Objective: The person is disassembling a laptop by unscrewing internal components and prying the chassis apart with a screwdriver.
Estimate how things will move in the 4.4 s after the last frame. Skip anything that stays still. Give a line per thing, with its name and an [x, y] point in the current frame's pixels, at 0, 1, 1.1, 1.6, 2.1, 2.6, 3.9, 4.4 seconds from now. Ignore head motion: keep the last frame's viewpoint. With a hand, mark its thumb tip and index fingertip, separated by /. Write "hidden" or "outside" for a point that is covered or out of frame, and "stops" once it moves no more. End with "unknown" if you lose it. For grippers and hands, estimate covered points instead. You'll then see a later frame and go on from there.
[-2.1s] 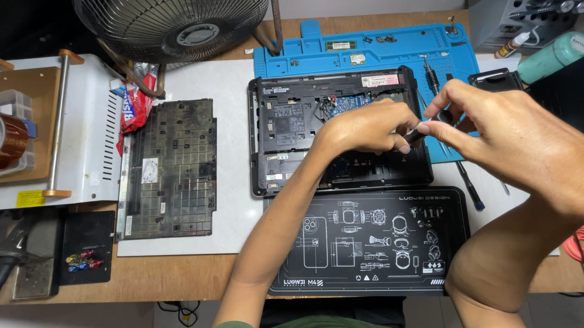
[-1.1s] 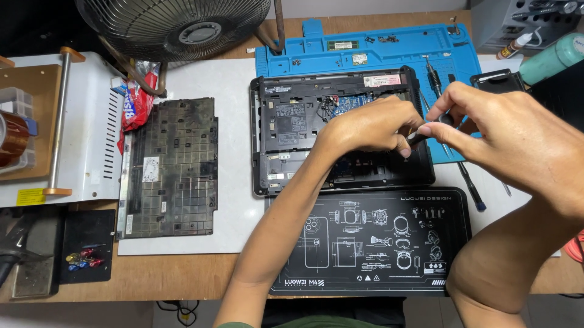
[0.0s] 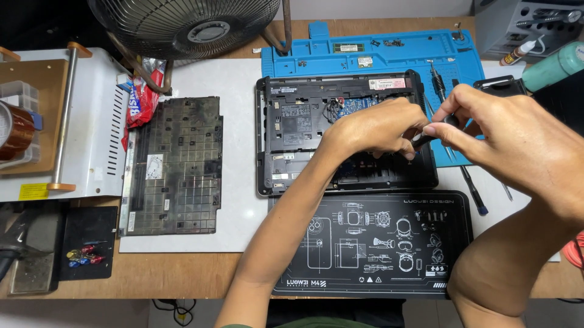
left hand: [415, 158]/[400, 145] [424, 167]/[409, 143] [414, 157]/[430, 132] [422, 159]/[415, 140] [425, 161]/[413, 142] [425, 160]/[414, 142] [418, 150]/[406, 142] [415, 149]/[402, 139]
right hand: [432, 132]/[443, 128] [447, 131]/[445, 125] [435, 130]/[441, 122] [425, 131]/[438, 127] [426, 131]/[433, 127] [425, 134]/[432, 124] [420, 135]/[430, 123] [427, 134]/[434, 120]

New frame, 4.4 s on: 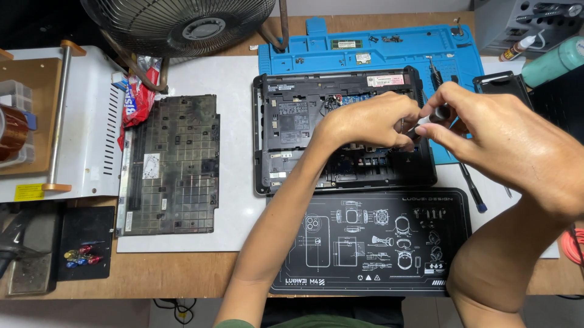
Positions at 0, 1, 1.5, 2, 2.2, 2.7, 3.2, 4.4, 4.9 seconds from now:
left hand: [413, 146]/[400, 136] [424, 158]/[414, 144] [418, 156]/[406, 140] [414, 155]/[406, 136] [412, 160]/[405, 137] [412, 158]/[404, 140] [414, 155]/[399, 138] [408, 153]/[401, 137] [409, 153]/[399, 138]
right hand: [425, 131]/[432, 117] [422, 131]/[428, 121] [422, 131]/[423, 123] stops

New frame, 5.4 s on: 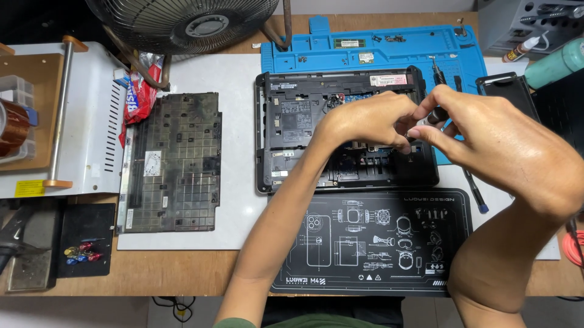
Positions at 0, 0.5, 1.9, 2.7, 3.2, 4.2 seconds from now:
black and white precision screwdriver: [426, 122] [427, 122] [429, 129] [432, 131] [432, 133] [434, 128]

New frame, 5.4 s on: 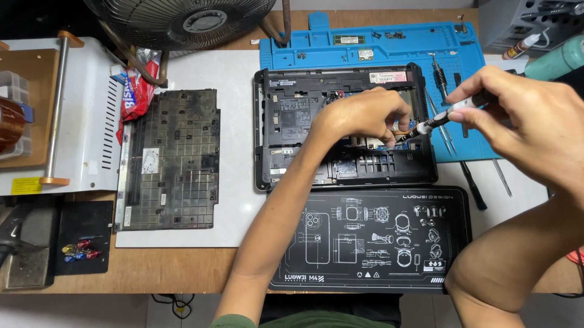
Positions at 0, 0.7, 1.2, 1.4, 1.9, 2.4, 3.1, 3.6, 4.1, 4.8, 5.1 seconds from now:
black and white precision screwdriver: [444, 118] [463, 104] [471, 104] [469, 108] [482, 81] [477, 79] [471, 70] [517, 147] [521, 155] [506, 148] [504, 146]
left hand: [389, 136]/[399, 137] [363, 84]/[369, 83] [276, 55]/[286, 60] [282, 50]/[286, 50] [287, 72]/[293, 69] [292, 68]/[288, 75] [289, 72]/[289, 59] [365, 268]/[375, 275] [449, 327]/[442, 313] [367, 178]/[404, 165] [369, 179]/[406, 164]
right hand: [455, 111]/[455, 103] [481, 94]/[487, 83] [477, 98]/[484, 90] [477, 105]/[480, 99] [490, 76]/[502, 65] [485, 77]/[498, 68] [521, 38]/[527, 32] [527, 142]/outside [532, 151]/outside [497, 147]/[514, 134] [485, 147]/[489, 140]

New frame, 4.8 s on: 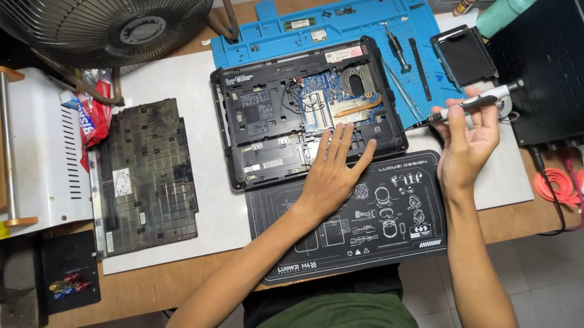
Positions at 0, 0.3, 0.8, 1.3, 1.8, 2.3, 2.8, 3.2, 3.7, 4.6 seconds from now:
black and white precision screwdriver: [465, 106] [465, 104] [466, 107] [436, 111] [439, 111] [455, 113] [487, 117] [482, 118] [473, 115] outside
black plastic card slot insert: hidden hidden hidden hidden hidden [412, 127] [430, 111] [432, 105] [432, 104] [385, 1]
left hand: [342, 161]/[373, 141] [343, 161]/[375, 140] [364, 160]/[375, 142] [346, 158]/[375, 140] [345, 157]/[375, 140] [344, 159]/[375, 140] [345, 158]/[375, 140] [341, 159]/[374, 141] [338, 161]/[375, 141] [351, 162]/[378, 141]
right hand: [457, 106]/[471, 90] [447, 109]/[450, 101] [450, 109]/[450, 103] [420, 116]/[423, 128] [409, 122]/[425, 129] [429, 115]/[443, 127] [446, 111]/[466, 123] [442, 114]/[460, 127] [437, 114]/[455, 123] outside

